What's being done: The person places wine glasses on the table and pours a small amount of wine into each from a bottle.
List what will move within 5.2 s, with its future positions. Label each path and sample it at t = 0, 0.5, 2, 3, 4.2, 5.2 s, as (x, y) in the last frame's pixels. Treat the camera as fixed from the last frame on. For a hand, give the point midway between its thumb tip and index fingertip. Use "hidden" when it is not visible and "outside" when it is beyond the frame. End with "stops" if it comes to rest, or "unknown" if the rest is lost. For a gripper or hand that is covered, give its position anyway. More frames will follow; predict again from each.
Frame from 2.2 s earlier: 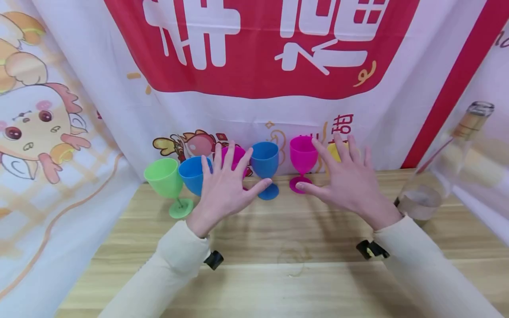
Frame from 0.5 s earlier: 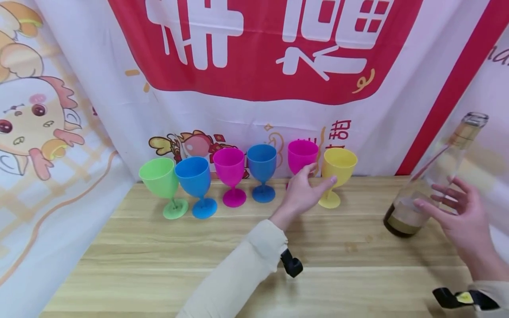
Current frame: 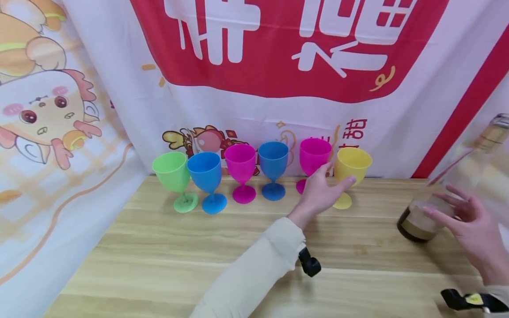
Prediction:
yellow plastic goblet: (350, 174) (354, 173) (353, 181) (345, 190) stops
clear glass wine bottle: (445, 188) (445, 188) (446, 187) (446, 186) (433, 188) (435, 188)
right hand: (431, 197) (427, 201) (422, 201) (422, 202) (444, 195) (451, 191)

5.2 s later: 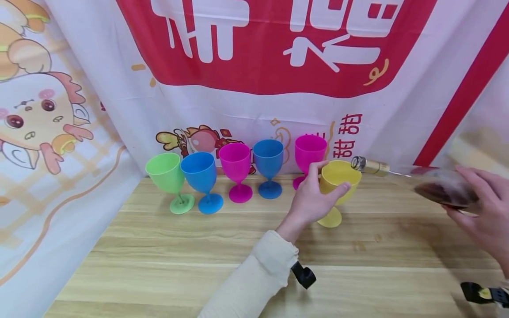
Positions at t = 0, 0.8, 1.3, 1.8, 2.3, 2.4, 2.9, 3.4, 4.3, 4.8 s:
right hand: (447, 185) (446, 184) (445, 184) (445, 184) (449, 183) (450, 183) (453, 182) (454, 182) (452, 173) unknown

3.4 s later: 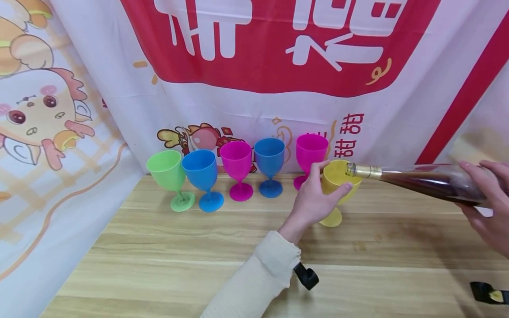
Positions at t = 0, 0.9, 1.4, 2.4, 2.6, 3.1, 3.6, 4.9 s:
clear glass wine bottle: (429, 180) (427, 178) (427, 178) (427, 178) (427, 178) (426, 178) (427, 180) (417, 184)

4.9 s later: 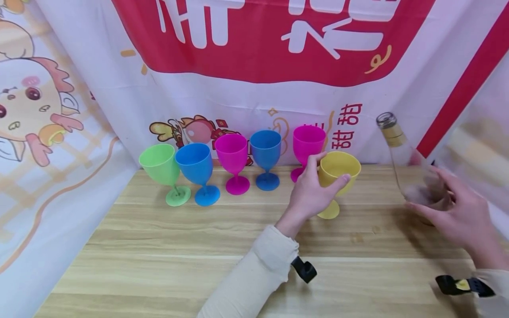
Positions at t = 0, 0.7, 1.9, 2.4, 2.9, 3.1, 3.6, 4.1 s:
yellow plastic goblet: (336, 180) (336, 180) (346, 170) (350, 164) (351, 158) stops
clear glass wine bottle: (415, 177) (425, 174) stops
left hand: (333, 163) (333, 163) (342, 151) (346, 144) (347, 138) stops

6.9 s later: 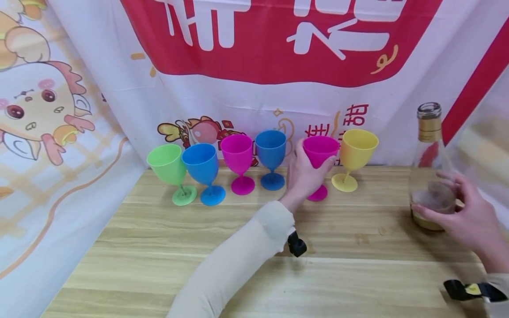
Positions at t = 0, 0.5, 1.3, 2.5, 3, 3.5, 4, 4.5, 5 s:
magenta plastic goblet: (320, 163) (317, 174) (317, 184) (318, 188) stops
clear glass wine bottle: (433, 177) (436, 177) (418, 181) (415, 181) (414, 179) (415, 177) stops
left hand: (315, 148) (312, 158) (312, 168) stops
right hand: (420, 186) (417, 190) (415, 194) (436, 181) (439, 173) (444, 170) (446, 174) (450, 173) (452, 172)

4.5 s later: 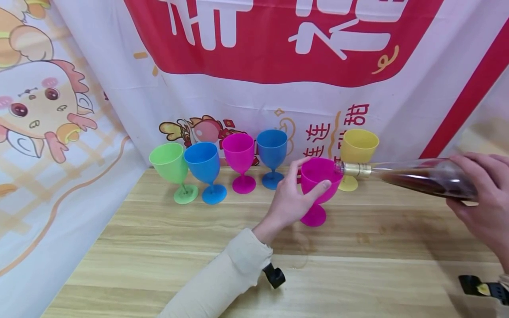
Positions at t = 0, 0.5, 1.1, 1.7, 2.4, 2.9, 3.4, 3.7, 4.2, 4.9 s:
right hand: (450, 173) (452, 172) (452, 169) (453, 170) (452, 170) (452, 169) (451, 171) (451, 171) (448, 166) (441, 168)

